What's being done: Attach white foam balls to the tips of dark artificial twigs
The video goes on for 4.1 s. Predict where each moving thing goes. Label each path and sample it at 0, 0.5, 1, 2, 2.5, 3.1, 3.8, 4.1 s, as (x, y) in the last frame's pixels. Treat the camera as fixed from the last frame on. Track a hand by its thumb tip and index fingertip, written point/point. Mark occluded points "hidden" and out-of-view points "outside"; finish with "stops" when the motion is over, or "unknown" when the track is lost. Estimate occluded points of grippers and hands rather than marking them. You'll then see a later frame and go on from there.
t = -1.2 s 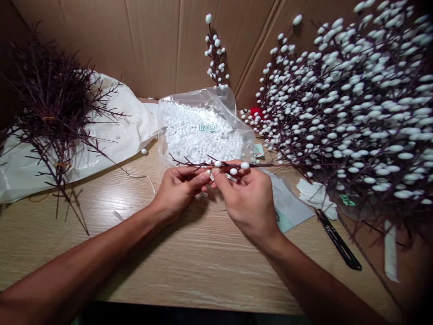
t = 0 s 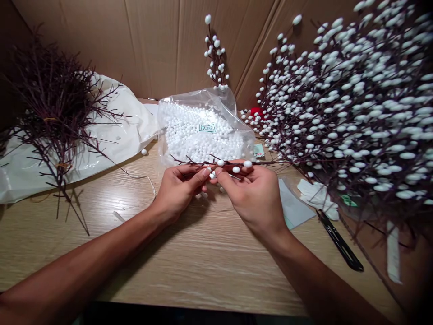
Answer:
left hand: (218, 170)/(217, 170) (220, 176)/(213, 172) stops

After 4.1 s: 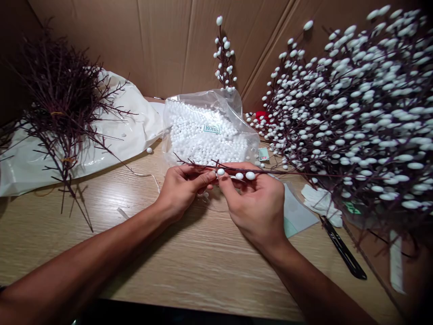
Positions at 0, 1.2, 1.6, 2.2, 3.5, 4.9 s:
dark twig with a few white foam balls: (231, 169) (230, 169) (228, 170) (221, 170) (226, 169) (227, 169)
left hand: (227, 177)/(218, 172) (221, 170)/(216, 167) (222, 171)/(217, 174) (220, 170)/(214, 175) (213, 168)/(216, 172) (217, 170)/(215, 173)

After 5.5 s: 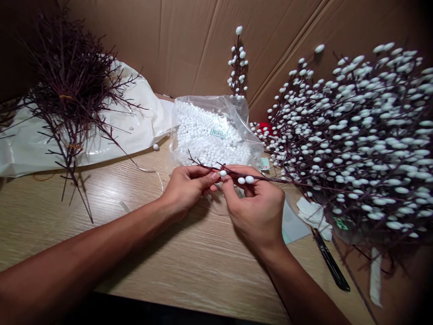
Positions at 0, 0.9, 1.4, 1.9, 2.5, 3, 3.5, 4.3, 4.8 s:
left hand: (224, 173)/(222, 175) (224, 174)/(220, 179) (221, 174)/(218, 180) stops

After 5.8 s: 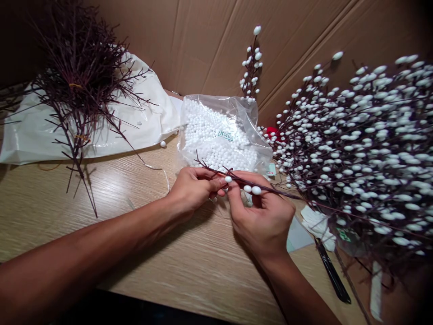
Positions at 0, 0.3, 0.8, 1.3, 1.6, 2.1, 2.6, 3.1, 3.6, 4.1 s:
dark twig with a few white foam balls: (242, 181) (239, 182) (243, 175) (250, 172) (249, 176) (250, 178) (249, 176) (252, 177) stops
left hand: (240, 180)/(231, 182) (227, 183)/(228, 185) (235, 175)/(232, 180) (247, 181)/(242, 179) (248, 186)/(231, 185) (245, 187)/(229, 184) (241, 185)/(231, 184) (243, 183)/(231, 182) (241, 185)/(231, 184) (238, 189)/(232, 186)
right hand: (231, 185)/(230, 176) (232, 184)/(229, 177) (231, 178)/(232, 172) (240, 176)/(234, 177) (243, 177)/(234, 180) (244, 182)/(239, 182) (242, 181)/(242, 182) (245, 180)/(243, 181) (238, 184)/(240, 181) (241, 184)/(241, 178)

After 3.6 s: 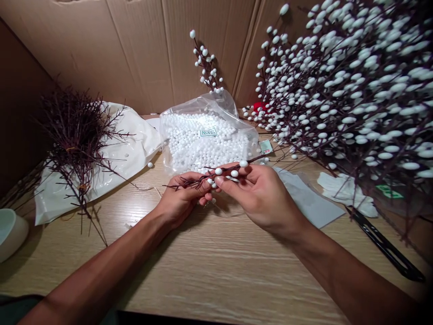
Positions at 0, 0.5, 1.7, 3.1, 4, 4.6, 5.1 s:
dark twig with a few white foam balls: (222, 172) (223, 174) (223, 172) (223, 171) (223, 169) (223, 169) (237, 156)
left hand: (215, 183)/(210, 184) (214, 187)/(211, 185) (214, 181)/(209, 182) (215, 181)/(213, 185) (216, 180)/(213, 185) (215, 180)/(211, 185) (225, 186)/(217, 190)
right hand: (209, 184)/(213, 180) (212, 182)/(212, 177) (210, 176)/(218, 177) (211, 176)/(213, 176) (210, 175)/(214, 180) (211, 177)/(215, 181) (231, 160)/(231, 160)

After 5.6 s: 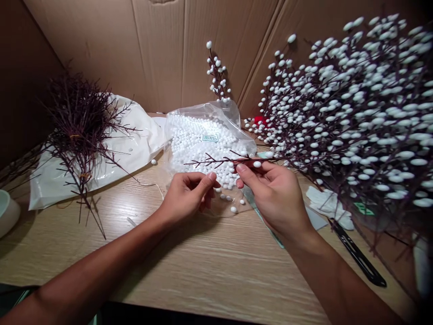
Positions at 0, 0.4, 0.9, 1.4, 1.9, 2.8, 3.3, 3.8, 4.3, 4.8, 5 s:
dark twig with a few white foam balls: (242, 160) (242, 161) (243, 161) (243, 161) (247, 166) (263, 169) (250, 175) (244, 183) (236, 185) stops
left hand: (223, 171)/(220, 191) (204, 157)/(204, 165) (205, 160)/(205, 172) (218, 174)/(214, 177) (228, 192)/(224, 188) (209, 196)/(219, 195) (215, 197)/(221, 194) (221, 180)/(220, 181) (226, 182)/(223, 177) (224, 184)/(223, 175) (224, 185)/(222, 177)
right hand: (234, 164)/(235, 168) (229, 166)/(231, 169) (229, 168)/(232, 169) (241, 164)/(240, 164) (239, 162)/(240, 163) (254, 161)/(256, 161) (239, 171)/(241, 171) (238, 177)/(238, 177) (230, 179)/(228, 180) stops

